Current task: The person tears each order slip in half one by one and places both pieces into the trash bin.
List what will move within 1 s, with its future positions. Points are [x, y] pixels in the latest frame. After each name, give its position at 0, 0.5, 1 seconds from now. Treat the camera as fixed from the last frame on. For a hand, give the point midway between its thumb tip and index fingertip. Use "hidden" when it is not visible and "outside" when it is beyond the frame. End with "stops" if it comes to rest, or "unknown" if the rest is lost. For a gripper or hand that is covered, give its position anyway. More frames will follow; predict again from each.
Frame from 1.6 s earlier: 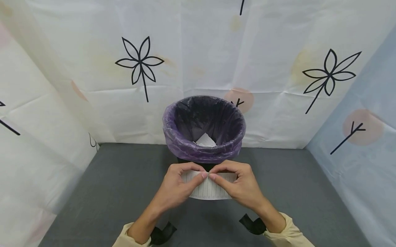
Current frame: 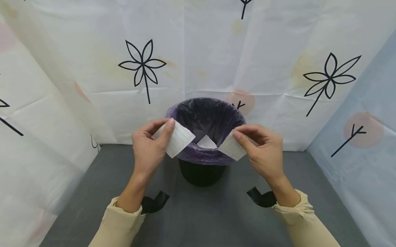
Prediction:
white paper order slip half: [177, 139] [188, 118] hidden
white paper order slip half: [234, 146] [228, 121] hidden
left hand: [172, 123] [185, 104] [185, 107]
right hand: [234, 134] [232, 107] [229, 114]

